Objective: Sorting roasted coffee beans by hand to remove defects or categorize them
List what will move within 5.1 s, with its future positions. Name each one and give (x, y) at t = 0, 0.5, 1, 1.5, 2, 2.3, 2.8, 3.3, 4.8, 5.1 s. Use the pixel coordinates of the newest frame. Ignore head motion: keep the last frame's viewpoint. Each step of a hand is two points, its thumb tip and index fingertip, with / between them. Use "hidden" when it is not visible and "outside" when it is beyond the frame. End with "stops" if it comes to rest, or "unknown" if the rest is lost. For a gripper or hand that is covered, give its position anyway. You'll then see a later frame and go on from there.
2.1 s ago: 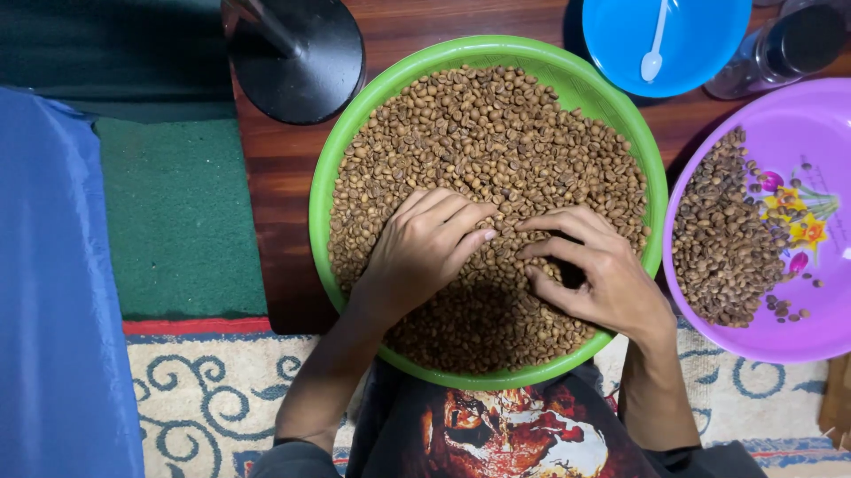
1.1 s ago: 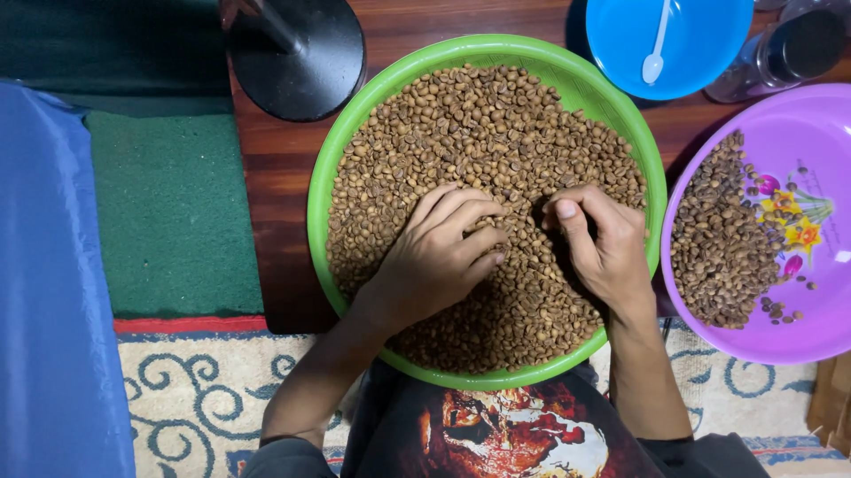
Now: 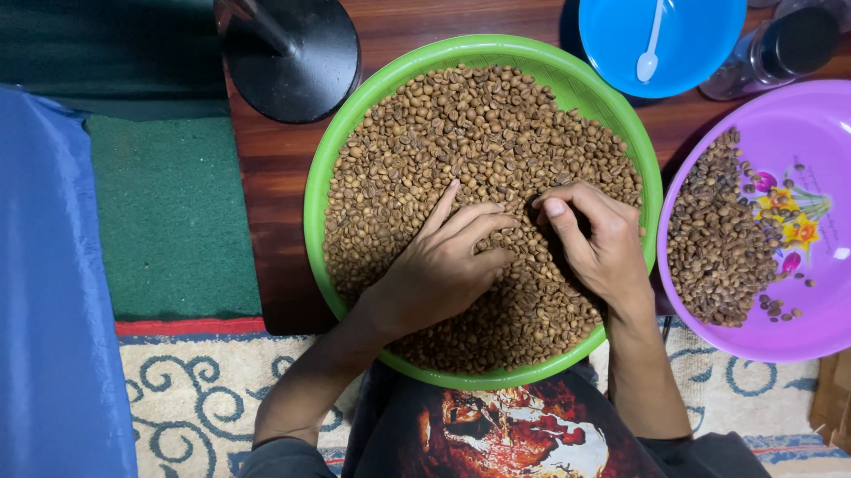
left hand: (492, 264)/(511, 262) (499, 254)/(505, 252) (494, 261)/(507, 254) (495, 254)/(502, 250) (506, 249)/(505, 245) (505, 251)/(502, 251) (504, 247)/(508, 245) (564, 276)/(564, 271) (497, 243)/(500, 227) (483, 240)/(489, 227)
right hand: (549, 200)/(539, 205) (548, 199)/(539, 206) (546, 198)/(539, 204) (545, 200)/(537, 203) (546, 199)/(536, 204) (549, 201)/(536, 201) (533, 218)/(536, 206) (604, 257)/(599, 246) (543, 270)/(531, 258) (532, 257)/(529, 239)

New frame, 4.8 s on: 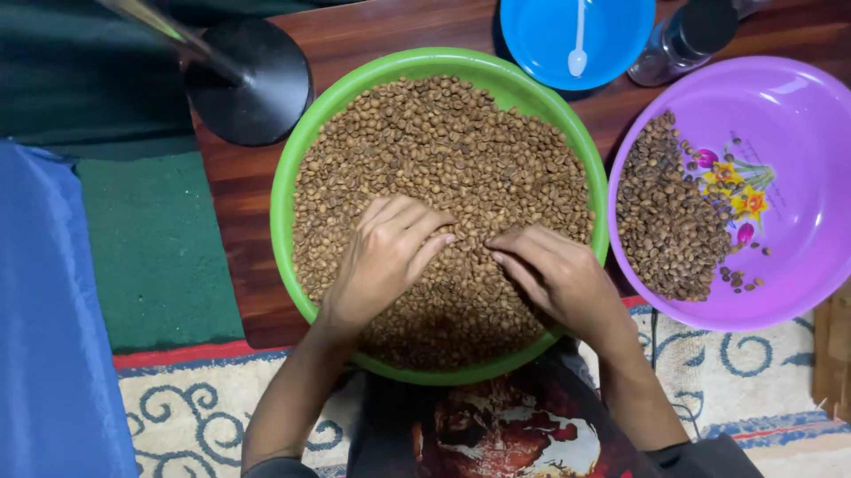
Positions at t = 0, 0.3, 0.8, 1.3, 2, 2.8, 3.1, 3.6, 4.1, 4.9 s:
left hand: (451, 237)/(455, 223) (438, 236)/(444, 224) (434, 239)/(438, 226) (437, 240)/(438, 230) (430, 235)/(427, 224) (427, 228)/(428, 217) (420, 197)/(420, 188) (410, 145)/(402, 117) (416, 146)/(410, 138) (460, 251)/(447, 257)
right hand: (497, 259)/(486, 249) (486, 248)/(482, 232) (468, 248)/(466, 242) (459, 254)/(470, 236) (455, 245)/(463, 235) (453, 191)/(455, 185) (460, 191)/(460, 183) (471, 185)/(467, 176) (471, 180)/(470, 168) (481, 208)/(481, 191)

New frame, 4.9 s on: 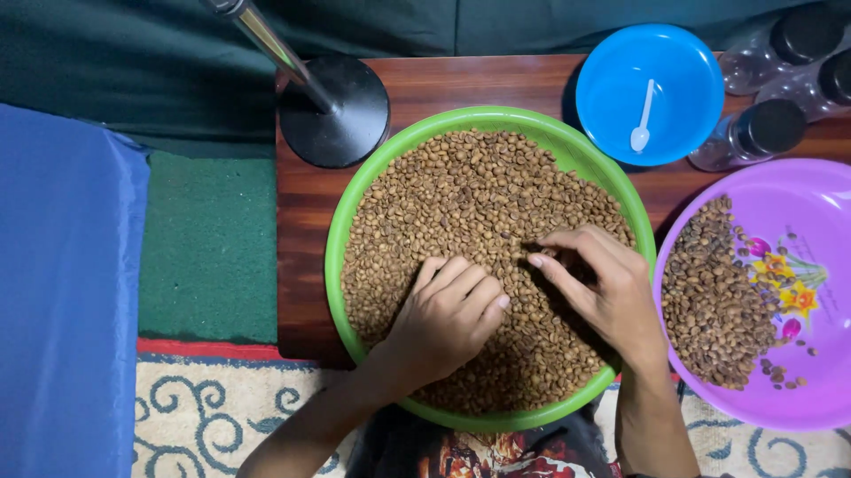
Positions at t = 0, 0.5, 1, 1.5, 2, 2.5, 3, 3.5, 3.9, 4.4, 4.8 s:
left hand: (510, 299)/(493, 301) (649, 351)/(618, 342) (695, 354)/(684, 326) (527, 303)/(526, 268) (525, 265)/(512, 248) (505, 246)/(502, 219) (503, 237)/(496, 221) (505, 242)/(498, 222) (519, 218)/(519, 207) (523, 222)/(521, 221) (532, 246)/(526, 246)
right hand: (534, 260)/(537, 244) (687, 346)/(702, 347) (747, 350)/(763, 345) (551, 324)/(539, 312) (555, 249)/(560, 230) (543, 237)/(550, 228) (549, 237)/(549, 231) (562, 228)/(554, 224) (552, 234)/(547, 227) (560, 237)/(554, 234) (567, 235)/(553, 231)

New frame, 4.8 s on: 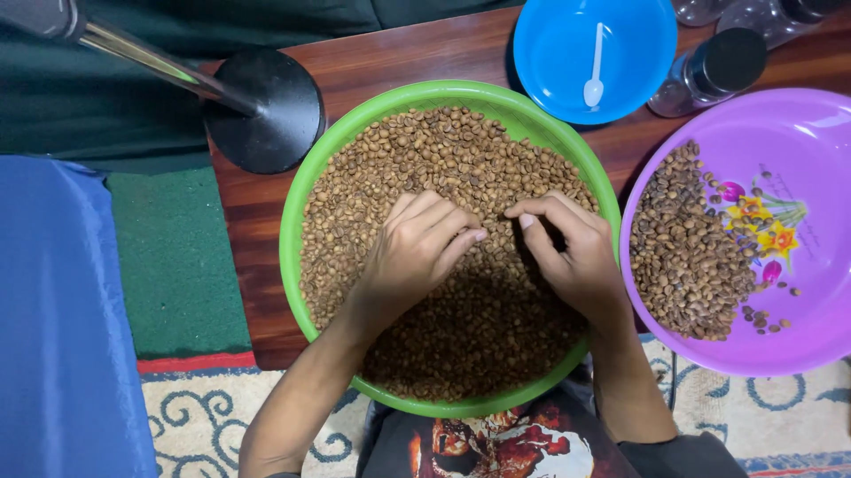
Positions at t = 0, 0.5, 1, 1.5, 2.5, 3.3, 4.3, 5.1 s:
left hand: (483, 230)/(480, 229) (483, 236)/(478, 230) (477, 246)/(480, 238) (469, 242)/(474, 233) (671, 304)/(690, 271) (459, 350)/(449, 283) (439, 324)/(438, 259) (415, 290)/(435, 275)
right hand: (520, 212)/(506, 210) (551, 227)/(539, 216) (538, 261)/(524, 249) (513, 273)/(512, 259) (749, 309)/(743, 271) (517, 313)/(498, 282) (471, 311)/(457, 242) (488, 257)/(472, 238)

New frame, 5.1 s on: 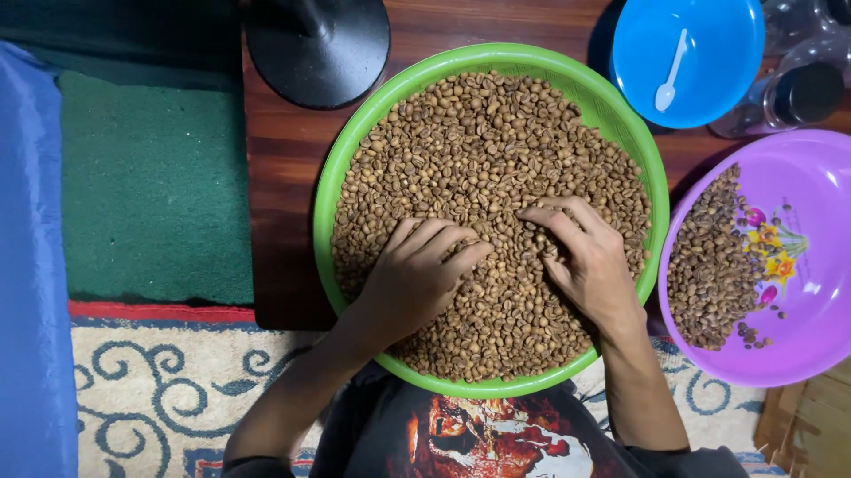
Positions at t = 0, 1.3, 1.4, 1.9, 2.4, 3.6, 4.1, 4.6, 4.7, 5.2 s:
small bunch of roasted coffee beans: hidden (561, 261) (565, 263) (538, 276) (558, 253) hidden hidden hidden hidden hidden
left hand: (453, 262)/(487, 249) (491, 269)/(489, 256) (488, 266)/(469, 265) (453, 245)/(473, 260) (457, 247)/(474, 258) (462, 250)/(477, 257) stops
right hand: (536, 239)/(524, 217) (545, 235)/(566, 245) (548, 230)/(567, 252) (537, 272)/(534, 251) (542, 250)/(547, 241) (534, 235)/(535, 219) (558, 226)/(555, 220) (560, 218)/(560, 216) (549, 227)/(552, 223) (539, 232)/(542, 231)

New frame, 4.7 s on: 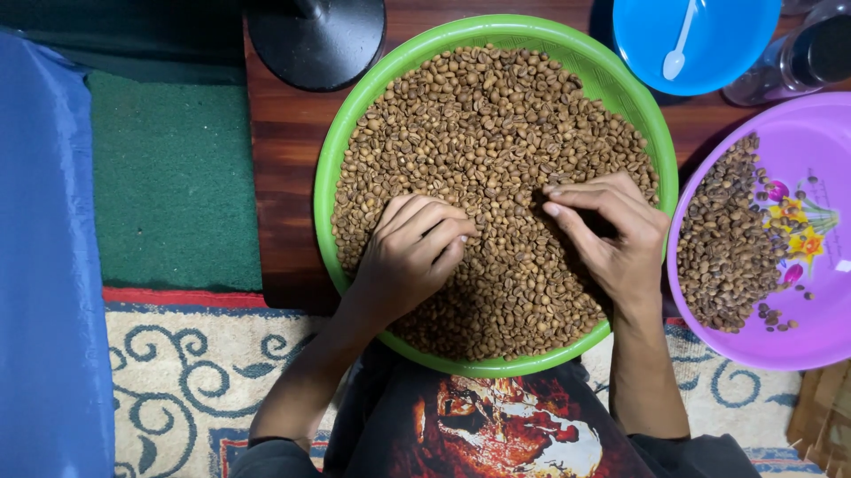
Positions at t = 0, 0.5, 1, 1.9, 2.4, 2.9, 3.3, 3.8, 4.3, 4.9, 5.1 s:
left hand: (461, 225)/(474, 230) (462, 226)/(475, 231) (462, 225)/(474, 231) (464, 228)/(472, 228) (471, 233)/(475, 224) (473, 231)/(474, 222) (481, 230)/(463, 241) (700, 270)/(681, 256) (716, 292)/(710, 259) (493, 264)/(490, 225) (496, 265)/(494, 232)
right hand: (545, 200)/(549, 196) (537, 207)/(541, 207) (531, 214)/(542, 209) (526, 219)/(537, 219) (530, 215)/(540, 213) (537, 218)/(538, 212) (562, 227)/(559, 221) (714, 286)/(727, 292) (736, 293)/(743, 285) (549, 278)/(533, 261) (539, 273)/(520, 247)

